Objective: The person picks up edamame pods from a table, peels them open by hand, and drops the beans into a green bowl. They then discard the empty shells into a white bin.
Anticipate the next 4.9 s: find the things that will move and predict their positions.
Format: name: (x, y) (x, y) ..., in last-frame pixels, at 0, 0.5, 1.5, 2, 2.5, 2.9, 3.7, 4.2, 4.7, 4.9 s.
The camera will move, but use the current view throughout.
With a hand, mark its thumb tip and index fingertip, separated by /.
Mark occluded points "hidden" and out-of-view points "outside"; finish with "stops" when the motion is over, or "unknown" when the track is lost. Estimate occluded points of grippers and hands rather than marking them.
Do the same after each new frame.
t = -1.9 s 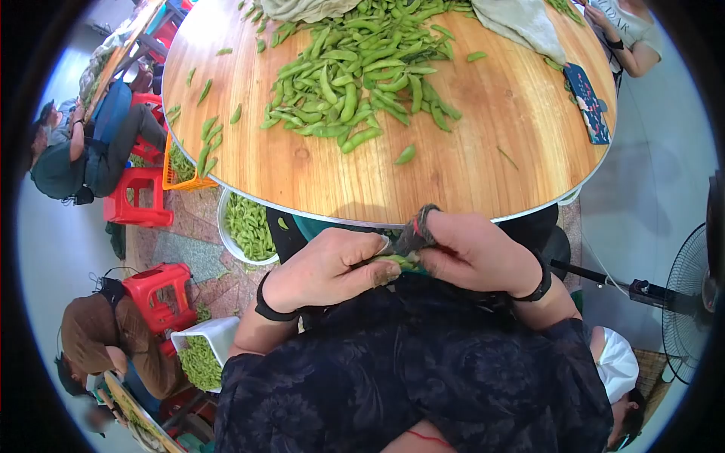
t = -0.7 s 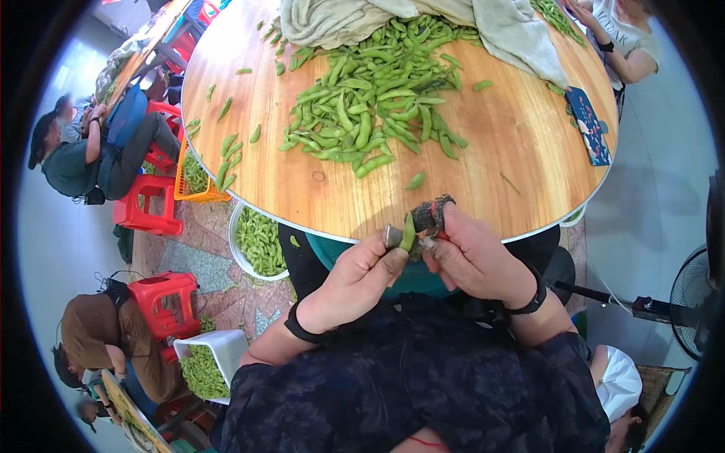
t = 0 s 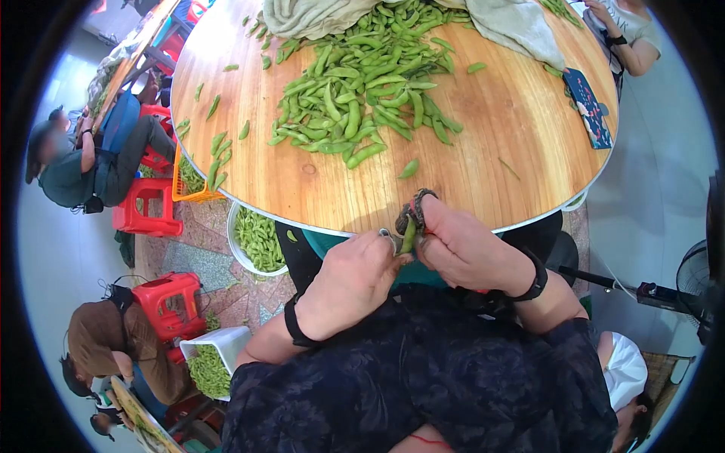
long green edamame pod: (408, 236) (415, 228) (395, 281) hidden hidden hidden hidden hidden hidden hidden
short green edamame pod: (409, 169) (409, 169) (409, 169) (407, 168) (400, 208) (394, 238) (410, 260) hidden hidden hidden
small red-handled tool: (447, 252) (461, 277) hidden hidden hidden (422, 237) hidden hidden hidden (470, 153)
left hand: (406, 260)/(385, 255) (416, 253)/(404, 246) (386, 275)/(370, 298) (263, 262)/(242, 250) (368, 242)/(380, 266) (394, 248)/(395, 251) (406, 257)/(400, 261) (267, 242)/(255, 229) (334, 257)/(343, 245) (395, 243)/(418, 239)
right hand: (422, 241)/(424, 231) (428, 228)/(414, 226) (422, 268)/(425, 251) (441, 172)/(436, 159) (410, 270)/(395, 254) (417, 245)/(408, 227) (428, 261)/(423, 245) (465, 159)/(472, 143) (464, 104)/(474, 95) (448, 147)/(455, 121)

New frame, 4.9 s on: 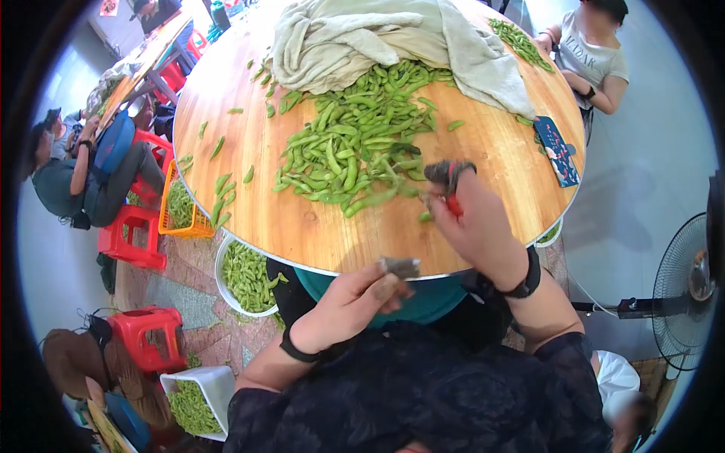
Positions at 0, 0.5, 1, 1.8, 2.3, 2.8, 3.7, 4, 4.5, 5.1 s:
edamame sprig with stem and pods: (406, 187) (360, 263) (373, 271) (382, 281) (382, 288) (385, 286) (350, 270) (356, 275) (377, 298) (388, 287)
small red-handled tool: (452, 204) (442, 240) (431, 276) (421, 280) (421, 281) (422, 283) hidden hidden hidden hidden
left hand: (391, 280)/(409, 276) (370, 259)/(395, 252) (388, 278)/(400, 269) (393, 295)/(392, 288) (387, 299)/(381, 291) (388, 296)/(396, 292) (354, 275)/(371, 248) (369, 279)/(385, 249) (380, 293)/(396, 291) (386, 296)/(380, 297)
right hand: (434, 199)/(439, 178) (414, 299)/(410, 287) (409, 283)/(419, 268) (415, 287)/(417, 273) (410, 293)/(414, 277) (411, 300)/(415, 283) (379, 281)/(383, 261) (393, 282)/(394, 269) (410, 310)/(386, 277) (410, 290)/(413, 274)

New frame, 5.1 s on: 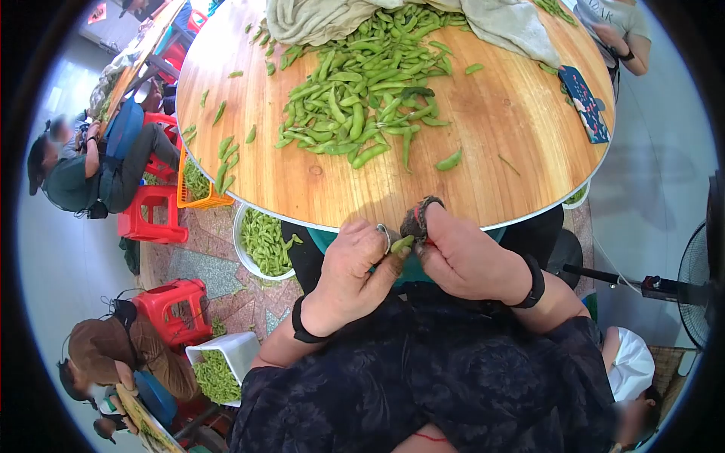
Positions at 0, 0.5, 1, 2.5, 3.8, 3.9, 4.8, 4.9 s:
edamame sprig with stem and pods: (399, 246) (390, 263) (390, 251) (394, 249) hidden hidden hidden hidden
plump curved edamame pod: (449, 162) (449, 162) (449, 162) (449, 162) (448, 164) (445, 166) (404, 241) (405, 245)
small red-handled tool: hidden hidden (429, 256) (426, 248) hidden hidden (430, 235) (429, 239)
left hand: (397, 255)/(390, 257) (389, 264)/(403, 266) (394, 255)/(397, 261) (389, 264)/(371, 267) (247, 256)/(234, 251) (258, 254)/(244, 238) (401, 261)/(385, 262) (400, 263)/(380, 263)
right hand: (423, 249)/(427, 231) (419, 267)/(417, 253) (413, 256)/(417, 240) (418, 260)/(423, 246) (469, 167)/(465, 154) (462, 167)/(457, 154) (428, 246)/(422, 239) (425, 251)/(428, 239)

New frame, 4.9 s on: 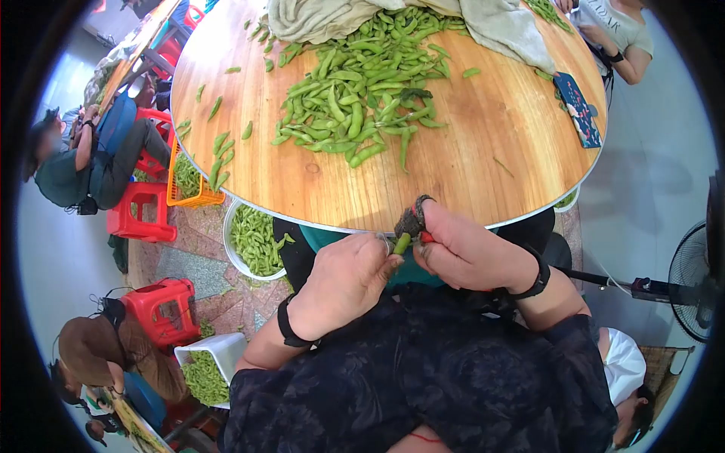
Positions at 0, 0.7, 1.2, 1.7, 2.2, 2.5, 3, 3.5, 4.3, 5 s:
plump curved edamame pod: (402, 243) (397, 239) (400, 245) (388, 256) (394, 274) (395, 267) (392, 284) hidden hidden hidden
green edamame pod with pointed tip: (404, 146) (404, 146) (404, 146) (404, 146) (404, 146) (404, 146) (404, 146) (405, 150) (399, 224) (410, 270)
small red-handled tool: (427, 238) (445, 289) (435, 284) (443, 306) hidden hidden hidden hidden hidden (456, 292)
left hand: (398, 261)/(378, 261) (401, 263)/(374, 257) (399, 255)/(384, 264) (382, 255)/(385, 267) (394, 277)/(385, 286) (390, 277)/(378, 289) (389, 293)/(378, 295) (259, 256)/(256, 259) (397, 242)/(395, 247) (396, 273)/(398, 286)
right hand: (422, 249)/(425, 238) (409, 241)/(404, 241) (410, 250)/(413, 242) (405, 254)/(411, 249) (411, 271)/(413, 260) (421, 267)/(423, 256) (403, 281)/(414, 269) (417, 135)/(429, 123) (419, 235)/(414, 224) (418, 266)/(404, 265)

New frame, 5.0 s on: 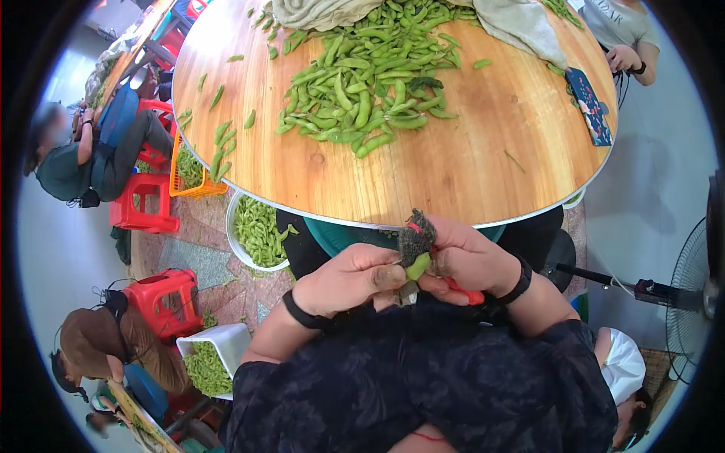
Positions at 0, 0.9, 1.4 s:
green edamame pod with pointed tip: (418, 266) (402, 253) (389, 272)
small red-handled tool: (466, 292) (443, 252) hidden
left hand: (404, 270)/(405, 283) (400, 264)/(401, 280) (383, 283)/(371, 287)
right hand: (427, 263)/(412, 263) (424, 248)/(426, 233) (423, 264)/(428, 255)

